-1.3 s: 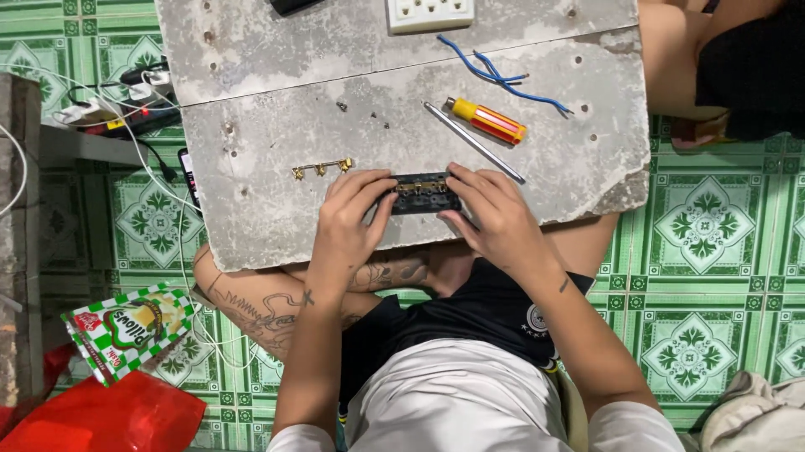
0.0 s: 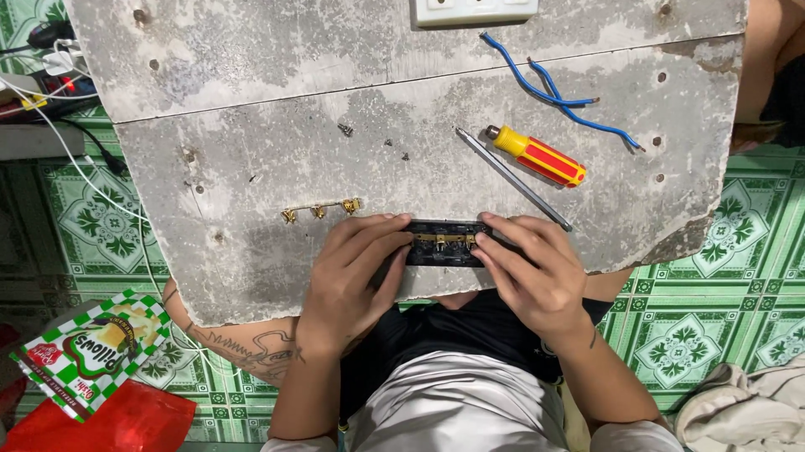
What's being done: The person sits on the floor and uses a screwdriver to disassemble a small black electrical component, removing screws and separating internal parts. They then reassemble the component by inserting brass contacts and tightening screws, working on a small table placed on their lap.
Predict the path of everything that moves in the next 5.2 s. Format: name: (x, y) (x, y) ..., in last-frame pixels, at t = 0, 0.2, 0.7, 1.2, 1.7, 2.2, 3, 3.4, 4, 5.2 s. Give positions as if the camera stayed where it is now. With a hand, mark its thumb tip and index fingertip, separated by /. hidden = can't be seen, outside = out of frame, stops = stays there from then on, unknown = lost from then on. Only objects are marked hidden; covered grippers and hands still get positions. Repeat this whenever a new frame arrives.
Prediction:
brass contact strip: (445, 237) (445, 239) (441, 241) (441, 241) (421, 241) (423, 241) (438, 246) (439, 248) (440, 244) (477, 272)
black plastic socket housing: (445, 245) (445, 246) (442, 245) (441, 246) (425, 246) (425, 247) (437, 249) stops
left hand: (411, 249)/(417, 239) (410, 247)/(415, 240) (414, 245)/(416, 236) (411, 248)/(416, 239) (409, 247)/(411, 238) (409, 244)/(412, 236) (413, 250)/(415, 239) (411, 249)/(420, 237) (417, 252)/(419, 237) (427, 277)/(421, 239)
right hand: (479, 244)/(474, 240) (479, 243)/(472, 242) (478, 244)/(472, 242) (477, 244)/(471, 242) (443, 245)/(438, 243) (440, 240)/(440, 239) (465, 253)/(461, 248) (465, 250)/(468, 254) (470, 249)/(463, 256) (512, 279)/(514, 285)

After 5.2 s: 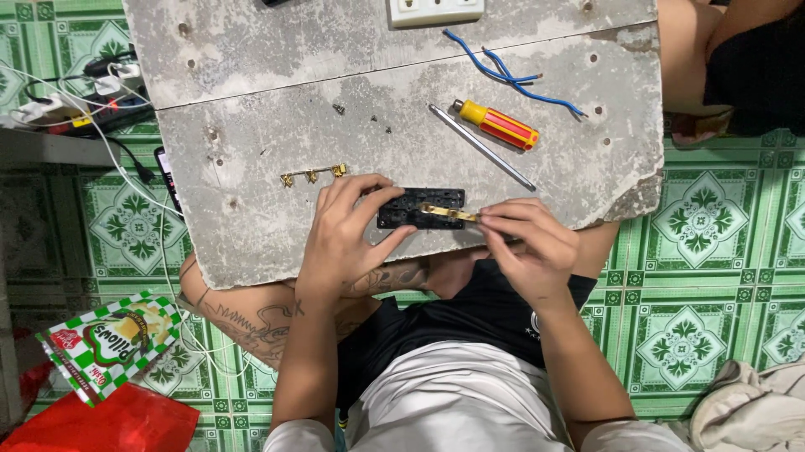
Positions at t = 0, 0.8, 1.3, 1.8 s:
brass contact strip: (449, 213) (425, 218) stops
left hand: (409, 229)/(402, 192) (393, 220)/(399, 219) stops
right hand: (479, 218)/(480, 221) (454, 219)/(448, 222) (463, 211)/(456, 211) (461, 218)/(454, 217)

